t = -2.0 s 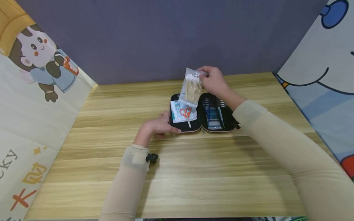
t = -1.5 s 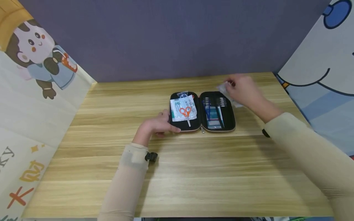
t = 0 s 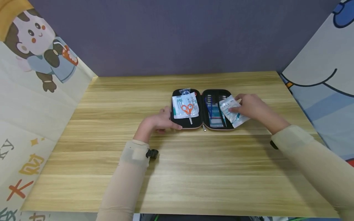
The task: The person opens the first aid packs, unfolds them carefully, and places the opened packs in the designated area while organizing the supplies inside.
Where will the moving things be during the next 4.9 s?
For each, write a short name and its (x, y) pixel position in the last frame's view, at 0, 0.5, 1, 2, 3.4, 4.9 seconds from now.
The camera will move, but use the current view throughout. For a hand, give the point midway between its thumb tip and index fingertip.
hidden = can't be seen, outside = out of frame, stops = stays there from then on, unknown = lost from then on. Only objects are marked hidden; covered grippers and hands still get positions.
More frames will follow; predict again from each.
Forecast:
bag of cotton swabs: (233, 112) (228, 110) (221, 111) (219, 115) (215, 117) (215, 117)
white and teal flat packet: (185, 106) (185, 106) (185, 106) (185, 106) (186, 107) (236, 112)
right hand: (235, 104) (227, 101) (228, 103) (225, 107) (194, 94) (246, 122)

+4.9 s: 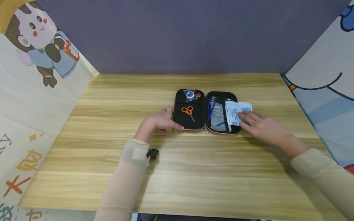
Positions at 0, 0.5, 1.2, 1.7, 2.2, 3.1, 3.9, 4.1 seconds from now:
white and teal flat packet: (239, 114) (238, 116) (229, 115) (226, 116) stops
right hand: (249, 123) (245, 127) (239, 127) (233, 119) (233, 115) (236, 120) (237, 124) (237, 124)

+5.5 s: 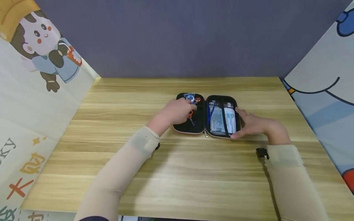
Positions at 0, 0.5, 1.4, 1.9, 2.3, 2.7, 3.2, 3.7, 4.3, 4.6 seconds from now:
orange-handled scissors: (190, 117) (192, 118) (192, 118) (191, 127) (186, 128) stops
blue plastic tweezers: (210, 114) (210, 114) (210, 114) (210, 114) (210, 114) (212, 110) (215, 109) (201, 102) (189, 112) (193, 111)
left hand: (194, 113) (190, 116) (192, 119) (193, 125) (199, 118) (214, 116) (213, 115) (202, 102) (196, 106) (194, 97)

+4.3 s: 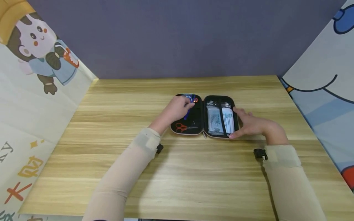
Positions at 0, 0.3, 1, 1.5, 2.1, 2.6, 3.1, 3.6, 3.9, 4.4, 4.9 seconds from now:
blue plastic tweezers: (188, 112) (191, 111) (191, 114) (190, 117) (189, 120) (189, 124) (190, 127) stops
wrapped roll of medical tape: (188, 98) (188, 98) (188, 98) (188, 98) (188, 98) (188, 98) (188, 98) (188, 98) (187, 102) (186, 104) (183, 112)
left hand: (194, 106) (192, 97) (189, 113) (191, 117) (189, 119) (193, 120) (197, 122) (197, 120) (194, 106) (188, 104) (185, 114)

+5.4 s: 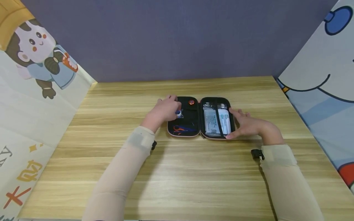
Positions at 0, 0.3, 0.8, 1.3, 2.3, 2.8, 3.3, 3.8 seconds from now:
wrapped roll of medical tape: (179, 113) (180, 111) (181, 104) (182, 103) hidden hidden hidden hidden
left hand: (179, 114) (182, 110) (179, 102) (183, 102) (193, 107) (192, 103) (189, 107) (188, 108)

